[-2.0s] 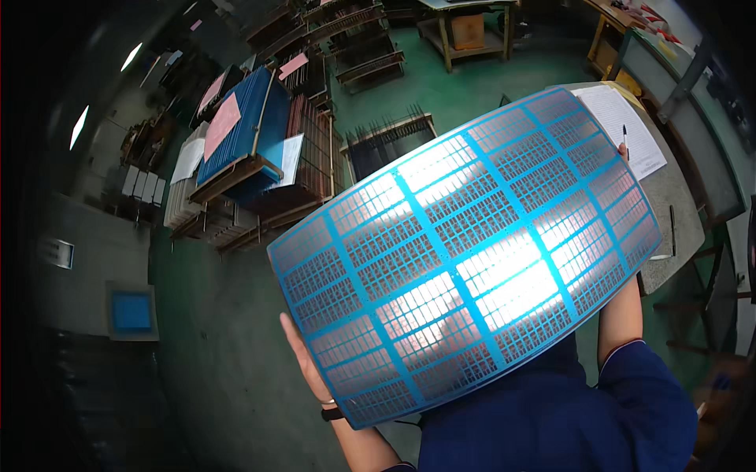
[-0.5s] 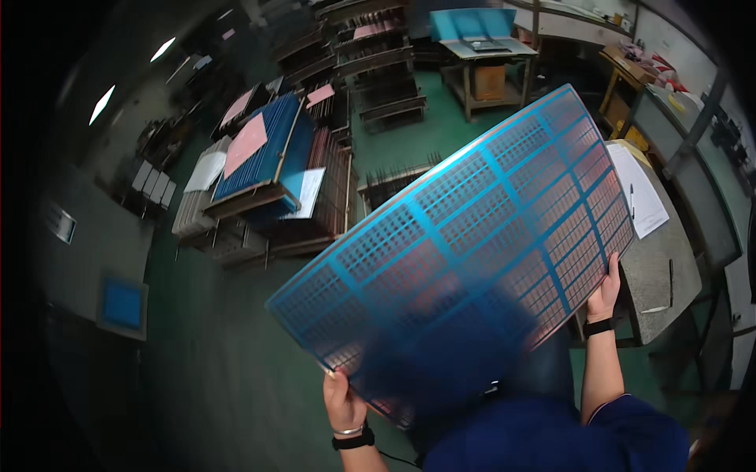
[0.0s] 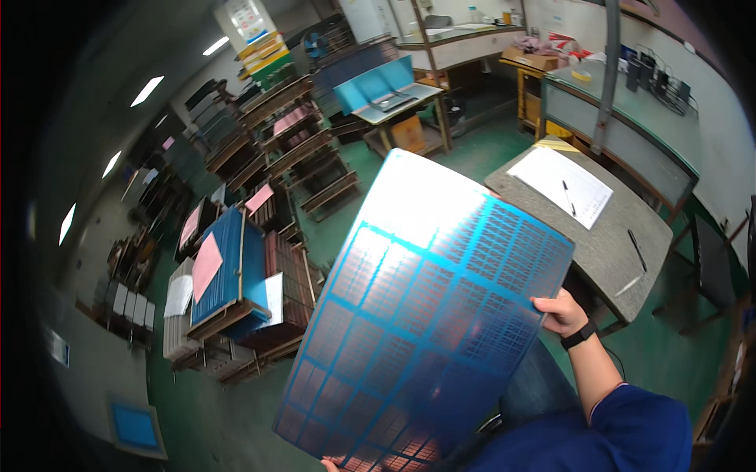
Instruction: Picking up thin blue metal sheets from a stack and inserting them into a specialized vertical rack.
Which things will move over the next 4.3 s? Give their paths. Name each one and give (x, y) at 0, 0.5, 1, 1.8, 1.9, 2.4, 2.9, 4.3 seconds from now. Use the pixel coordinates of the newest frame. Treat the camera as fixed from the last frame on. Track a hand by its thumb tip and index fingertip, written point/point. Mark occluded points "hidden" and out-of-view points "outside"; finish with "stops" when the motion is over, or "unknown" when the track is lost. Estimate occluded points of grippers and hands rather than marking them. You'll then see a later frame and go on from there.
blue metal sheet with copper grid pattern: (416, 321) (423, 326) (410, 250) (401, 280) (400, 282) (399, 304) (403, 312) hidden
left hand: (323, 461)/(338, 461) (333, 460)/(357, 469) (421, 380)/(431, 376) (400, 407)/(402, 403) (399, 408)/(401, 403) (402, 408)/(404, 403) (406, 411)/(407, 407) (363, 463)/(357, 450)
right hand: (537, 302)/(523, 282) (515, 306)/(498, 284) (481, 285)/(475, 265) (433, 300)/(430, 286) (429, 295)/(426, 283) (420, 324)/(413, 310) (421, 341)/(422, 331) (546, 273)/(531, 272)

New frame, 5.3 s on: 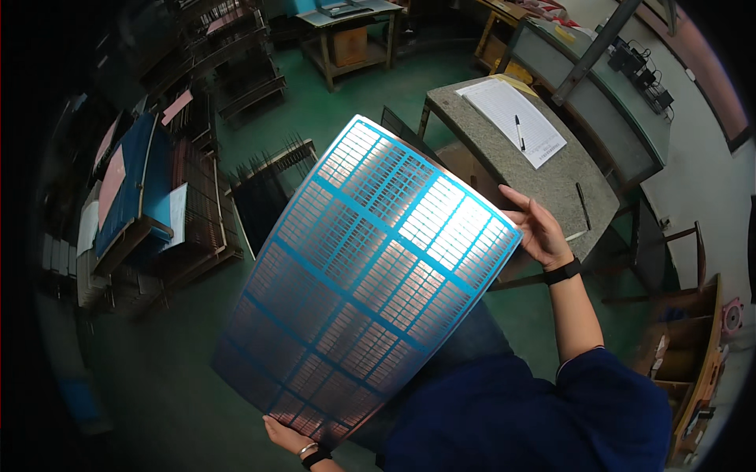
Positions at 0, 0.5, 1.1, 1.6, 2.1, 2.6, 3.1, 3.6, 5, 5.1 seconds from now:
blue metal sheet with copper grid pattern: (360, 277) (337, 298) (327, 324) (354, 302) (371, 281) (396, 255) (361, 244) (345, 235) (334, 182) (340, 158)
left hand: (262, 416)/(265, 413) (249, 428)/(263, 432) (243, 444)/(243, 442) (256, 396)/(232, 385) (258, 401)/(257, 384) (269, 399)/(265, 385) (258, 410)/(268, 406) (258, 423)/(261, 415) (307, 340)/(308, 336) (333, 317)/(343, 312)
right hand: (535, 198)/(504, 191) (500, 191)/(490, 196) (510, 157)/(498, 149) (488, 190)/(470, 186) (471, 195)/(450, 194) (486, 198)/(466, 197) (538, 185)/(500, 167) (530, 188)/(504, 175) (437, 240)/(417, 221) (431, 214)/(421, 199)

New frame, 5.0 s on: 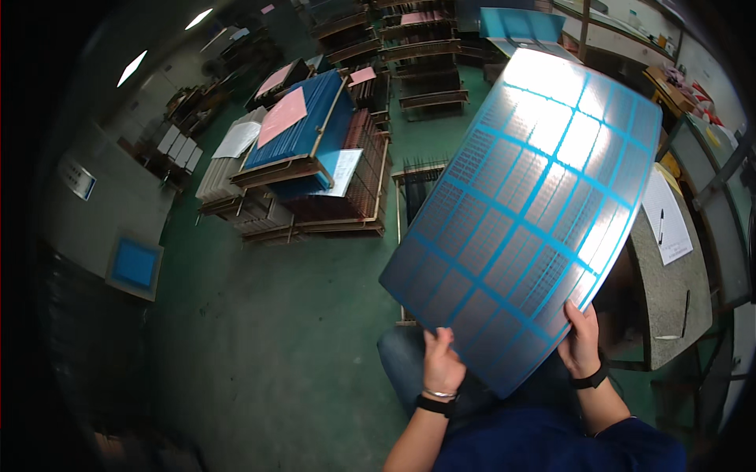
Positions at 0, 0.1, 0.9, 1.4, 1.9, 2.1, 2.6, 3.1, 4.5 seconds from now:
blue metal sheet with copper grid pattern: (526, 212) (535, 195) (487, 209) (483, 209) (473, 222) hidden hidden hidden hidden
blue metal sheet with copper grid pattern: hidden hidden hidden hidden hidden hidden (453, 213) (484, 270) (548, 252)
left hand: (438, 329)/(439, 326) (469, 321)/(478, 320) (464, 269)/(461, 263) (468, 272)/(461, 271) (469, 280)/(463, 280) (468, 280)/(463, 281) (443, 254)/(441, 259) (399, 328)/(411, 324) (381, 350)/(388, 345)
right hand: (586, 291)/(574, 271) (590, 269)/(584, 255) (506, 252)/(509, 237) (504, 248)/(506, 232) (483, 259)/(483, 243) (493, 274)/(491, 256) (519, 288)/(515, 272) (568, 243)/(551, 244) (660, 271)/(647, 251)

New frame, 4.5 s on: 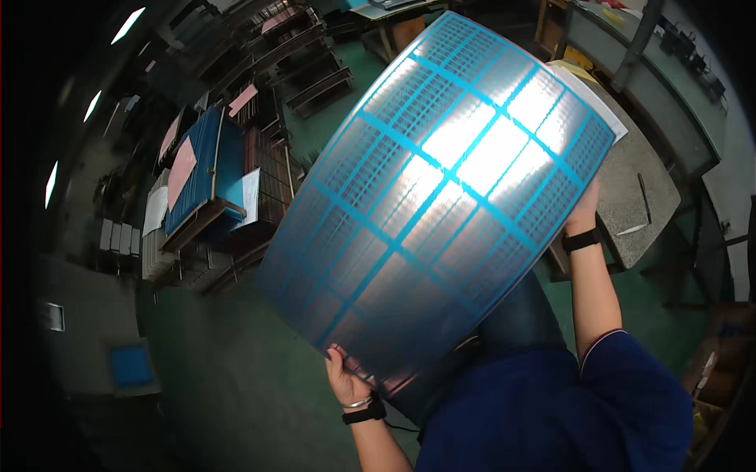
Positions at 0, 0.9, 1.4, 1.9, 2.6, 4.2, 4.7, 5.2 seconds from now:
blue metal sheet with copper grid pattern: (439, 195) (438, 263) (433, 260) (475, 251) (475, 245) (419, 146) (375, 167) (375, 174)
left hand: (328, 351)/(333, 343) (308, 377)/(317, 374) (290, 392)/(298, 384) (291, 387)/(282, 370) (328, 376)/(322, 365) (404, 298)/(408, 283) (387, 295)/(392, 289) (393, 256)/(385, 249)
right hand: (587, 165)/(562, 150) (547, 189)/(527, 179) (560, 202)/(548, 194) (584, 158)/(566, 149) (580, 177)/(561, 167) (513, 176)/(505, 155) (417, 200)/(419, 179) (395, 189)/(393, 172)

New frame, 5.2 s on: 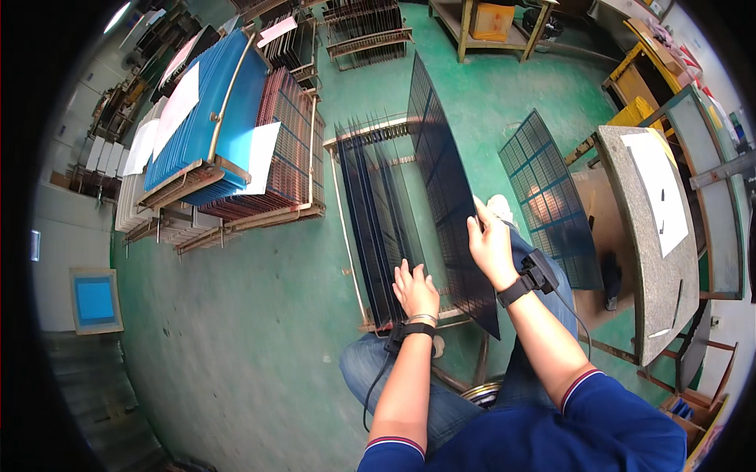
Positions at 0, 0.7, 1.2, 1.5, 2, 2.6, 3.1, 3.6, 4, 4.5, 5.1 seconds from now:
blue metal sheet with copper grid pattern: (449, 189) (434, 207) hidden hidden hidden hidden hidden hidden hidden hidden hidden
blue metal sheet with copper grid pattern: hidden hidden hidden hidden (406, 212) (415, 187) (524, 181) (483, 289) (445, 333) (467, 329) (492, 324)
left hand: (427, 279)/(420, 267) (431, 284)/(426, 286) (432, 287)/(428, 288) (433, 290)/(428, 293) (438, 290)/(433, 296) (460, 280)/(454, 293) (482, 394)/(494, 386) (389, 416)/(379, 390) (343, 416)/(354, 403) (329, 415)/(346, 408) (317, 415)/(331, 403)
right hand: (470, 219)/(473, 195) (460, 271)/(457, 247) (479, 302)/(473, 280) (424, 259)/(431, 247) (418, 245)/(425, 250) (433, 218)/(444, 228) (618, 235)/(599, 236) (635, 262)/(627, 248) (613, 261)/(604, 255) (631, 274)/(613, 265) (651, 295)/(632, 291)

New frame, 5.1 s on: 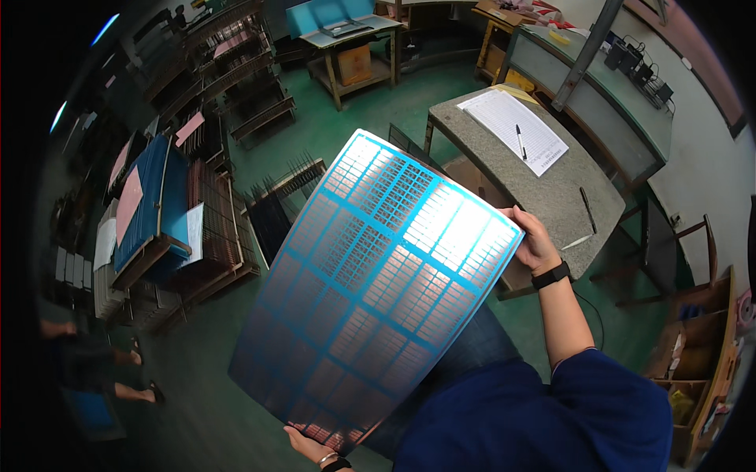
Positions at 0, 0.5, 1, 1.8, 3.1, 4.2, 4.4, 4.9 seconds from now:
blue metal sheet with copper grid pattern: (372, 289) (366, 302) (358, 297) (369, 310) (333, 268) (323, 163) (319, 177) (314, 216)
left hand: (281, 426)/(295, 418) (266, 439)/(284, 433) (256, 441)/(259, 433) (256, 418)/(255, 394) (271, 423)/(249, 410) (321, 346)/(317, 344) (352, 328)/(355, 321) (323, 321)/(325, 315)
right hand: (518, 205)/(496, 212) (495, 208)/(497, 221) (501, 191)/(489, 187) (512, 165)/(500, 158) (516, 192)/(496, 183) (392, 258)/(392, 228) (380, 215)/(379, 184) (341, 240)/(337, 221)

